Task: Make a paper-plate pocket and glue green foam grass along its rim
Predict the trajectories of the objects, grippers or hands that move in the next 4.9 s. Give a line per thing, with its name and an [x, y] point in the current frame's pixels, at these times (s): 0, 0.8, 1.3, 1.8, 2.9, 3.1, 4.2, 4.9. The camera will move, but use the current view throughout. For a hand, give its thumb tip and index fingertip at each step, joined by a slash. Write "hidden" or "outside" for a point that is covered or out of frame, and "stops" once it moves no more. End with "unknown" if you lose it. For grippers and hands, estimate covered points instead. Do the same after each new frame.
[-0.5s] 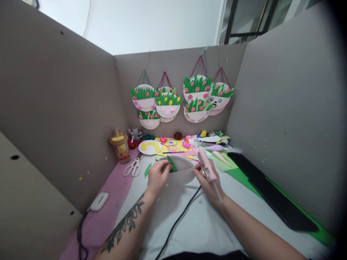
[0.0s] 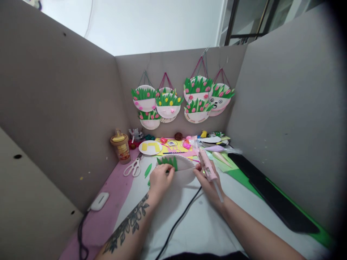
white paper-plate pocket: [178, 170] [177, 170] [176, 171] [176, 170] [176, 173] [175, 174] [177, 171] [183, 176]
bunch of green foam strips: [148, 171] [148, 171] [148, 171] [148, 171] [148, 171] [148, 171] hidden [157, 172]
left hand: [172, 169]/[173, 170] [171, 168]/[172, 172] [170, 167]/[171, 170] [170, 166]/[170, 169] [171, 166]/[170, 167] [169, 165]/[169, 168] [165, 161]/[163, 166] [158, 176]/[154, 174]
right hand: [195, 169]/[199, 162] [194, 171]/[197, 160] [192, 172]/[195, 166] [192, 173]/[194, 166] [192, 170]/[194, 166] [191, 171]/[193, 167] [193, 169]/[195, 166] [198, 169]/[201, 168]

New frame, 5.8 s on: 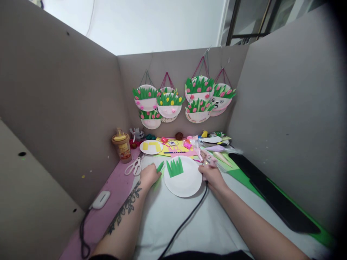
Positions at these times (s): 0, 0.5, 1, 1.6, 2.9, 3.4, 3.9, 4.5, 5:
white paper-plate pocket: [183, 177] [183, 176] [183, 177] [183, 177] [182, 178] [182, 179] [177, 180] stops
pink hot glue gun: [209, 160] [208, 160] [208, 160] [207, 160] [207, 160] [204, 158] [200, 167] [193, 180] [192, 181]
green foam grass blade: [181, 165] [180, 165] [180, 166] [180, 166] [180, 167] [179, 168] [175, 172] stops
green foam grass blade: hidden hidden hidden hidden [154, 168] [154, 153] [166, 162] [172, 171] [172, 171]
left hand: [160, 172]/[155, 170] [153, 165]/[154, 166] [150, 162]/[149, 165] [152, 168]/[150, 165] [154, 171]/[152, 168] [156, 160]/[154, 162] [170, 161]/[167, 164] [173, 165]/[171, 168] [174, 166]/[171, 169]

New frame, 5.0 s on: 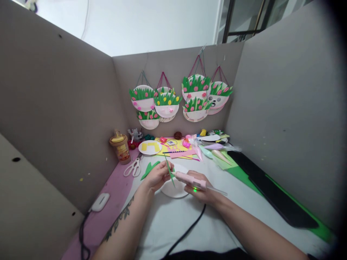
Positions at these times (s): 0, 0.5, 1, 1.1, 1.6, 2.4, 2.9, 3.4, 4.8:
white paper-plate pocket: [175, 181] [175, 181] [175, 181] [175, 181] [175, 181] [176, 181] [176, 172] stops
pink hot glue gun: [190, 181] [190, 183] [189, 186] [189, 186] [191, 183] [198, 165] [201, 161] [200, 163] [201, 164]
green foam grass blade: [173, 172] [173, 172] [173, 172] [173, 172] [173, 172] [174, 170] [173, 161] hidden hidden
green foam grass blade: [170, 171] [168, 170] [164, 167] [164, 167] [163, 163] [161, 166] [162, 159] [167, 161] [174, 163]
left hand: [172, 166]/[170, 169] [169, 164]/[168, 168] [167, 163]/[165, 166] [167, 163]/[165, 165] [166, 162]/[164, 164] [162, 164]/[158, 166] [162, 160]/[162, 162] [166, 162]/[166, 166] [172, 169]/[170, 173]
right hand: [186, 187]/[190, 188] [186, 188]/[188, 190] [184, 192]/[177, 189] [184, 193]/[179, 191] [185, 191]/[180, 187] [192, 174]/[194, 172] [193, 169]/[194, 164] [192, 171]/[194, 167] [191, 172]/[193, 167]

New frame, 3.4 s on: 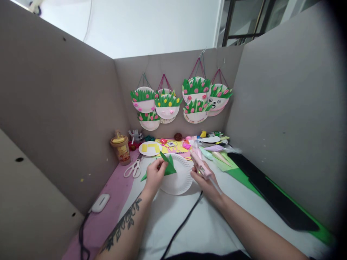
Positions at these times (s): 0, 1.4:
left hand: [166, 163]/[166, 167] [172, 170]/[170, 174]

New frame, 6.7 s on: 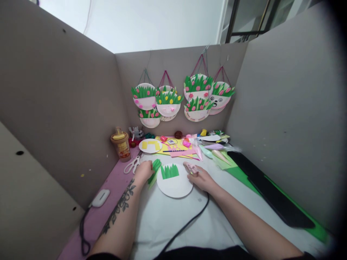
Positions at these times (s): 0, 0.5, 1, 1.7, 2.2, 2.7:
left hand: [153, 172]/[151, 170] [153, 172]/[152, 170] [153, 172]/[152, 170] [152, 172]/[152, 170] [153, 172]/[152, 170] [162, 168]/[158, 169]

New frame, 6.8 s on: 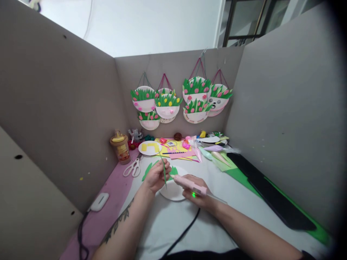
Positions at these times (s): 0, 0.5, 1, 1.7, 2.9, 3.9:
pink hot glue gun: [191, 186] [190, 187] [189, 187] [188, 186] [186, 190] [186, 192]
right hand: [184, 192]/[180, 186] [183, 191]/[184, 192] [182, 191]/[185, 193] [182, 191]/[184, 192] [181, 194]/[183, 196] [182, 200]/[174, 193]

